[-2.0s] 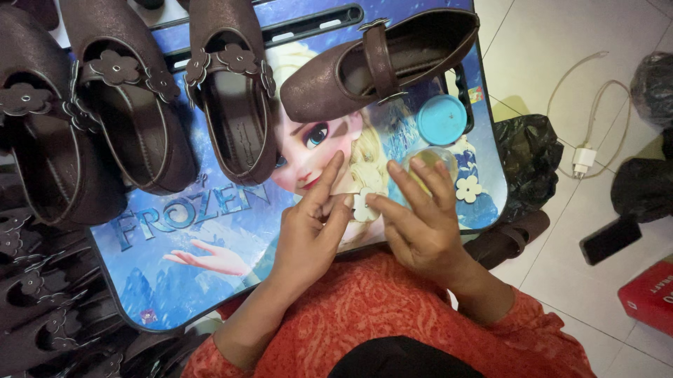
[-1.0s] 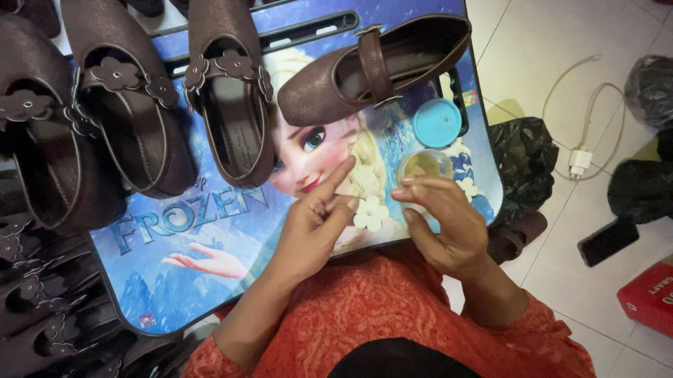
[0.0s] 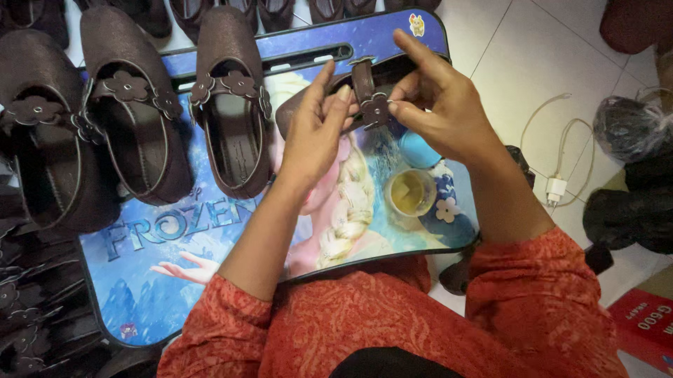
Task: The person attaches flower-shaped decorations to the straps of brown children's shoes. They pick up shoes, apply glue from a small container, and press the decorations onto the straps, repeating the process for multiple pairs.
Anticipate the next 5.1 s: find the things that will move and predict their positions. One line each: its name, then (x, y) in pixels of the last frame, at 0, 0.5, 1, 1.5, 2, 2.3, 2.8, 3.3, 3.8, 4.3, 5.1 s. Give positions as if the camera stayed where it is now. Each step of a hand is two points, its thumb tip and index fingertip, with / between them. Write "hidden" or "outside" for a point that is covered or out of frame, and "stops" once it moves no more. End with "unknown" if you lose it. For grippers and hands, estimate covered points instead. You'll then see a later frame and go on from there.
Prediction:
brown shoe with flower strap: (363, 92) (361, 78) (365, 76) (361, 81) (355, 93) (357, 92) (359, 88) (359, 86) (363, 75) (381, 77) (410, 85)
brown flower decoration with white back: (375, 108) (368, 99) (371, 96) (366, 98) (362, 107) (364, 106) (362, 107) (364, 104) (367, 98) (380, 88) (412, 92)
brown flower decoration with white back: (447, 210) (447, 210) (447, 210) (447, 210) (447, 210) (447, 210) (447, 210) (447, 210) (447, 210) (447, 210) (474, 205)
left hand: (348, 94)/(332, 62) (357, 98)/(314, 35) (368, 96)/(328, 33) (364, 99)/(322, 40) (358, 113)/(319, 56) (360, 110)/(325, 56) (356, 108)/(329, 56) (351, 104)/(333, 55) (354, 93)/(328, 46) (381, 77)/(354, 36) (493, 199)/(489, 165)
right hand: (392, 107)/(400, 33) (382, 89)/(377, 2) (390, 83)/outside (388, 89)/(383, 6) (377, 101)/(378, 23) (371, 108)/(381, 23) (359, 100)/(374, 17) (365, 114)/(372, 19) (370, 99)/outside (470, 151)/(544, 68) (517, 197)/(584, 147)

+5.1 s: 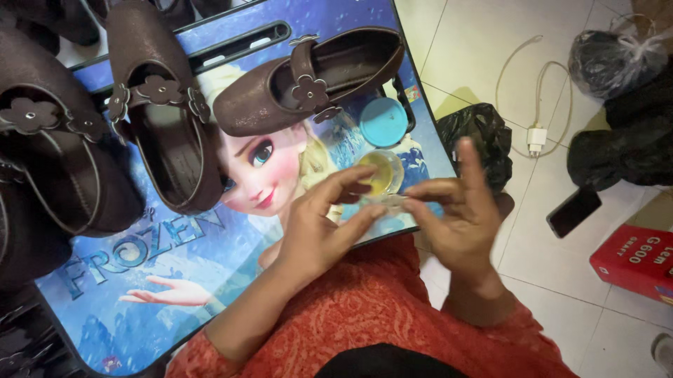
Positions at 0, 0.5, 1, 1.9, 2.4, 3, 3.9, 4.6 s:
brown flower decoration with white back: (389, 203) (333, 179) (342, 186) (330, 184) (334, 180) (329, 185) (338, 191) (326, 163)
left hand: (375, 213)/(366, 173) (317, 179)/(302, 147) (317, 191)/(302, 147) (293, 180)/(269, 133) (301, 173)/(281, 131) (297, 177)/(277, 132) (298, 182)/(287, 133) (276, 164)/(263, 113)
right hand: (406, 204)/(467, 139) (387, 203)/(376, 180) (353, 199)/(334, 180) (346, 187)/(320, 175) (338, 192)/(312, 179) (342, 182)/(319, 172) (330, 172)/(319, 159) (323, 156)/(333, 81)

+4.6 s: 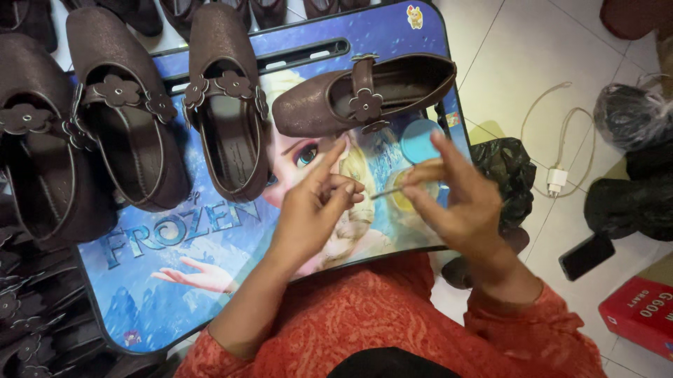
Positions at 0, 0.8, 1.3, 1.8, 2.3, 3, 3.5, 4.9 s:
brown shoe with flower strap: (364, 94) (364, 94) (365, 83) (367, 104) (369, 113) stops
brown flower decoration with white back: (387, 192) (389, 80) (364, 13) (378, 12) (386, 62) (395, 72) (397, 63) (397, 63)
left hand: (351, 191)/(342, 143) (326, 144)/(319, 146) (331, 19)/(325, 14) (354, 70)/(352, 46) (366, 100)/(354, 67) (370, 104)/(359, 72) (390, 125)/(361, 71) (392, 130)/(369, 69)
right hand: (405, 191)/(435, 128) (423, 91)/(455, 24) (394, 19)/outside (402, 61)/outside (399, 103)/(403, 23) (404, 109)/(414, 33) (404, 107)/(418, 30) (421, 118)/(473, 35)

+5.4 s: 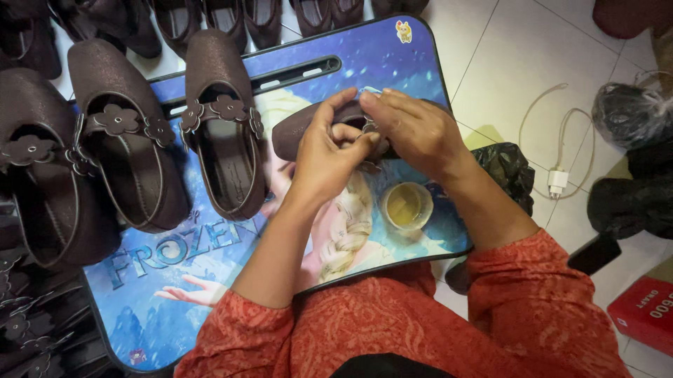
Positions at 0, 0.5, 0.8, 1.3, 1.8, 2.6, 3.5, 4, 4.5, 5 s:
brown shoe with flower strap: (357, 128) (355, 118) (346, 113) (348, 109) (351, 109) (348, 118) (338, 107) (328, 108) (240, 87) (132, 128)
brown shoe with flower strap: (224, 124) (224, 124) (224, 124) (224, 124) (224, 124) (224, 124) (224, 124) (224, 124) (201, 109) (184, 112)
brown flower decoration with white back: (367, 112) (367, 112) (327, 95) (343, 87) (345, 86) (348, 86) (348, 86) (348, 86) hidden hidden
left hand: (373, 142)/(350, 97) (349, 90)/(338, 75) (330, 73)/(334, 68) (355, 84)/(335, 62) (354, 88)/(332, 56) (345, 75)/(335, 60) (329, 128)/(300, 52) (279, 153)/(262, 130) (195, 227)/(163, 201) (148, 236)/(139, 223)
right hand: (379, 123)/(368, 97) (394, 103)/(416, 20) (341, 128)/(387, 29) (342, 139)/(373, 35) (348, 148)/(349, 57) (389, 144)/(369, 79) (342, 125)/(374, 22) (383, 141)/(355, 60) (298, 136)/(265, 6) (156, 180)/(100, 113)

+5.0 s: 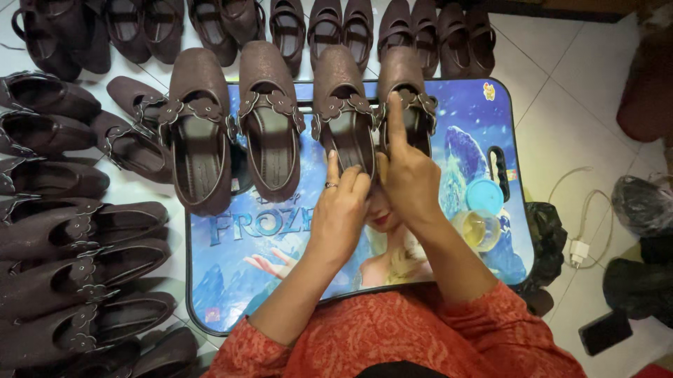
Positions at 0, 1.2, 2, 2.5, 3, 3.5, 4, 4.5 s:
brown shoe with flower strap: (404, 110) (366, 85) (352, 69) (143, 231) outside outside outside outside
brown shoe with flower strap: (343, 118) (336, 104) (338, 99) (238, 45) (42, 362) outside (89, 315) outside
pair of brown shoes with flower straps: (233, 126) (239, 105) (255, 96) (133, 114) outside outside outside outside
left hand: (358, 194)/(363, 181) (234, 111)/(202, 112) (226, 115)/(227, 118) (42, 211)/(42, 226) outside outside outside outside
right hand: (380, 153)/(405, 95) (344, 130)/(383, 54) (347, 118)/(369, 40) (249, 114)/(243, 104) outside outside (75, 371)/outside outside

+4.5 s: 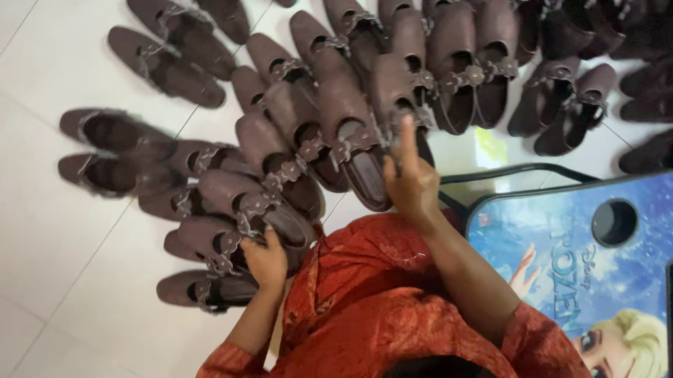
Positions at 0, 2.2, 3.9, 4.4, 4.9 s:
left hand: (269, 221)/(257, 234) (622, 175)/(639, 104) unknown
right hand: (390, 156)/(412, 122) outside outside outside outside

